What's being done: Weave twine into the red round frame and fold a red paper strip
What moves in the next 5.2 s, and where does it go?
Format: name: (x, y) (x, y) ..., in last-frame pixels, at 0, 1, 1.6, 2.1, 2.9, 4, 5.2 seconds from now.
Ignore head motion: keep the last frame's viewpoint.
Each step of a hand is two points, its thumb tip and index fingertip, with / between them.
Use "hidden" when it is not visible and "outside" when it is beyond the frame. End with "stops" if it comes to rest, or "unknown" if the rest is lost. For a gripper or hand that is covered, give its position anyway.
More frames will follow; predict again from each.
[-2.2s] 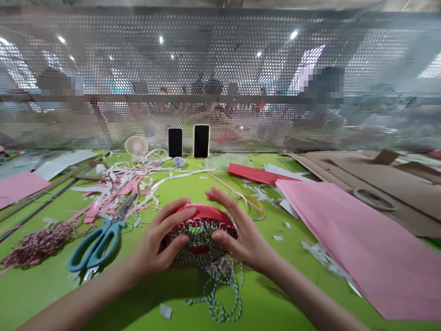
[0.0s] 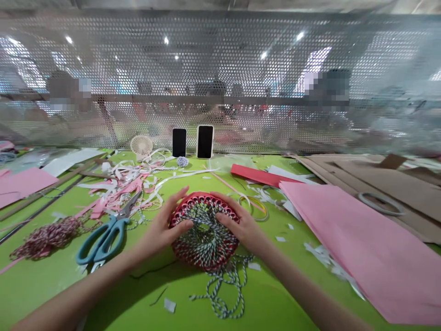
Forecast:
red round frame woven with twine: (204, 232) (205, 237) (202, 239) (199, 216) (203, 212) (201, 216) (202, 228)
left hand: (191, 221)/(191, 191) (190, 223)/(201, 204) (186, 210)/(188, 196) (180, 206)/(178, 184) (180, 202)/(179, 186) (179, 205)/(180, 198) (184, 212)/(180, 194)
right hand: (214, 214)/(207, 193) (221, 221)/(205, 204) (217, 208)/(210, 194) (216, 214)/(214, 185) (223, 199)/(223, 183) (220, 203)/(212, 197) (220, 203)/(214, 191)

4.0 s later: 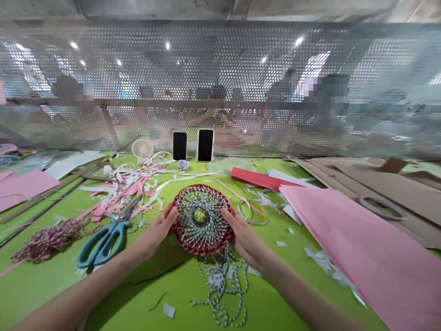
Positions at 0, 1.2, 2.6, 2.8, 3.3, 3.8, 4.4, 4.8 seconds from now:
red round frame woven with twine: (201, 220) (202, 232) (204, 238) (203, 243) (206, 247) (205, 252) (207, 231) (206, 223)
left hand: (179, 208)/(181, 201) (184, 216)/(181, 197) (188, 220)/(186, 198) (187, 222)/(191, 201) (195, 231)/(192, 201) (197, 229)/(199, 206) (187, 213)/(184, 196) (193, 222)/(187, 192)
right hand: (220, 207)/(212, 200) (220, 207)/(214, 195) (219, 216)/(212, 198) (218, 220)/(207, 202) (221, 222)/(206, 206) (219, 224)/(204, 210) (224, 210)/(218, 195) (225, 209)/(220, 189)

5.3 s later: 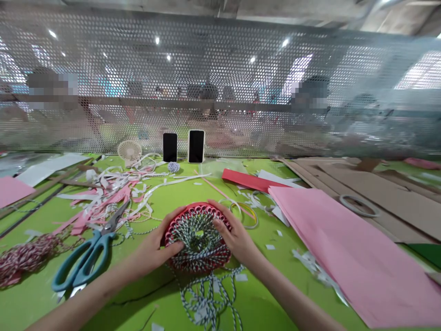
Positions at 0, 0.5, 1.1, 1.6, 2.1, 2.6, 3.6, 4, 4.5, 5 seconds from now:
red round frame woven with twine: (198, 237) (199, 237) (204, 248) (197, 241) (197, 223) (194, 219) (188, 220) (186, 221) (191, 224) (188, 226)
left hand: (185, 240)/(184, 204) (184, 235)/(182, 202) (187, 250)/(197, 219) (179, 226)/(177, 203) (176, 224)/(170, 203) (176, 226)/(170, 208) (169, 217)/(167, 212) (170, 219)/(165, 208) (172, 221)/(168, 212) (170, 221)/(169, 213)
right hand: (213, 218)/(205, 200) (214, 224)/(207, 198) (212, 229)/(199, 219) (220, 223)/(211, 193) (214, 218)/(208, 199) (215, 217)/(208, 203) (210, 226)/(201, 212) (208, 226)/(201, 215) (219, 220)/(211, 216) (221, 217)/(208, 211)

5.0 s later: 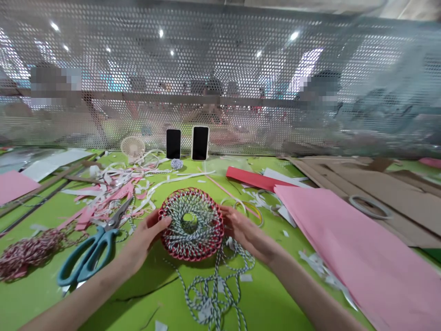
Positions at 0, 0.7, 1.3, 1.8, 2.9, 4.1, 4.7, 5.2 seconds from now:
red round frame woven with twine: (192, 224) (200, 225) (199, 215) (198, 220) (196, 216) (199, 225) (190, 222) (191, 233)
left hand: (174, 218)/(172, 210) (178, 222)/(178, 213) (177, 220)/(175, 207) (179, 225)/(174, 202) (174, 217)/(167, 199) (177, 221)/(178, 218) (168, 212)/(172, 214) (171, 219)/(170, 211)
right hand: (226, 216)/(212, 209) (221, 214)/(214, 208) (218, 217)/(215, 204) (217, 218)/(217, 196) (218, 215)/(218, 198) (216, 216)/(217, 192) (215, 217)/(212, 202) (211, 208)/(210, 203)

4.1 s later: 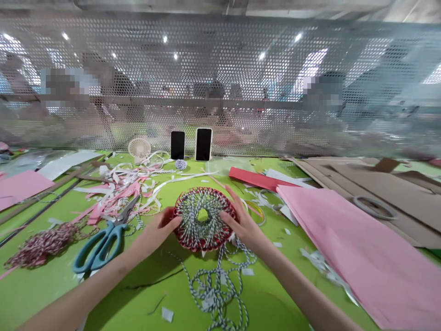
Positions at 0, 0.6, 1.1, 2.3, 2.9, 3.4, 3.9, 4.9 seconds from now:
red round frame woven with twine: (203, 220) (194, 218) (195, 228) (195, 227) (195, 227) (196, 226) (192, 200) (183, 213)
loose green-and-white twine: (218, 287) (218, 287) (218, 287) (218, 287) (218, 287) (218, 287) (218, 287) (223, 277)
left hand: (182, 216)/(183, 214) (174, 208)/(177, 210) (177, 214)/(176, 208) (175, 216)/(174, 206) (175, 216)/(174, 206) (175, 214)/(175, 206) (172, 212)/(164, 186) (168, 201)/(163, 187)
right hand: (219, 212)/(220, 189) (218, 212)/(215, 200) (214, 206)/(213, 200) (199, 156)/(211, 147) (201, 158)/(211, 147) (206, 157)/(210, 152) (211, 196)/(200, 175) (251, 240)/(248, 246)

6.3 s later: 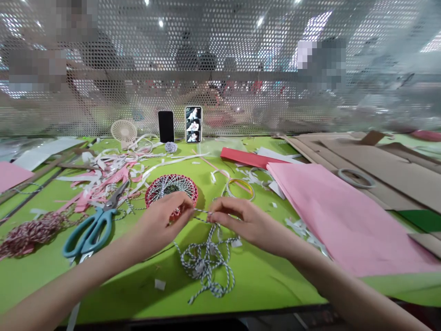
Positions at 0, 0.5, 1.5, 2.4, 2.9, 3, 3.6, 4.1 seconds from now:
loose green-and-white twine: (209, 257) (218, 246) (233, 231) (261, 218) (249, 220) (245, 223) (240, 231) (242, 227)
left hand: (193, 208)/(192, 215) (190, 292)/(194, 288) (159, 226)/(167, 227) unknown
right hand: (211, 215)/(212, 223) (261, 203)/(254, 199) (226, 214)/(227, 224) (205, 242)/(200, 256) (259, 193)/(261, 200) (244, 198)/(248, 206) (232, 212)/(236, 221) (241, 209)/(244, 219)

